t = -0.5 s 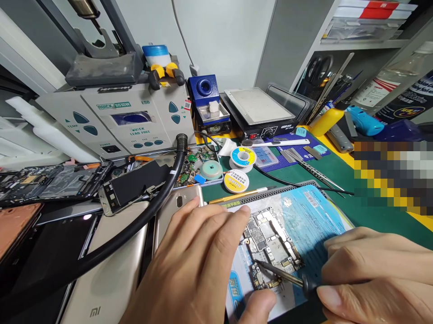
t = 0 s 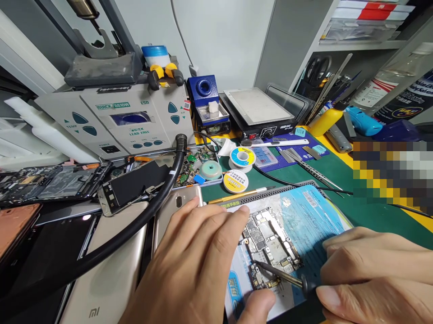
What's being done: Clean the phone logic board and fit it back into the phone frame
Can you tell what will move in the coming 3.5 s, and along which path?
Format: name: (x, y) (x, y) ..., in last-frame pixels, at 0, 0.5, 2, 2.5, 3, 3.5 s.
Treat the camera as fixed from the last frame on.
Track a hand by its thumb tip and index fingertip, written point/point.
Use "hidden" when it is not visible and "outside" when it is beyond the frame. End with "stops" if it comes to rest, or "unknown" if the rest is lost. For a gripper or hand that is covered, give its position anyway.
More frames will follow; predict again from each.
black-handled soldering iron: hidden (366, 262) outside (408, 257) (369, 286) (369, 298)
pale green desoldering wick spool: (211, 169) (211, 169) (220, 232) (231, 270) (232, 270) (236, 269)
left hand: (248, 263)/(247, 216) (240, 269)/(250, 219) (232, 232)/(218, 205) (232, 275)/(235, 251) (229, 271)/(236, 243) (233, 271)/(239, 238)

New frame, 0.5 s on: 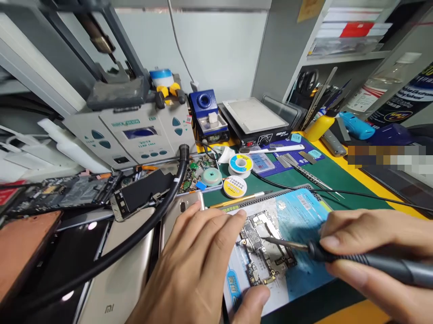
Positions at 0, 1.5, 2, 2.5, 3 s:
black-handled soldering iron: (348, 257) (415, 184) (384, 252) (351, 279) (352, 291)
pale green desoldering wick spool: (212, 176) (220, 234) (230, 268) (230, 268) (234, 266)
left hand: (239, 269)/(246, 222) (231, 234)/(218, 210) (231, 274)/(234, 251) (229, 270)/(234, 243) (232, 270)/(237, 239)
right hand: (321, 253)/(320, 248) (360, 176)/(352, 190) (312, 258)/(316, 254) (318, 271)/(320, 286) (317, 276)/(312, 287)

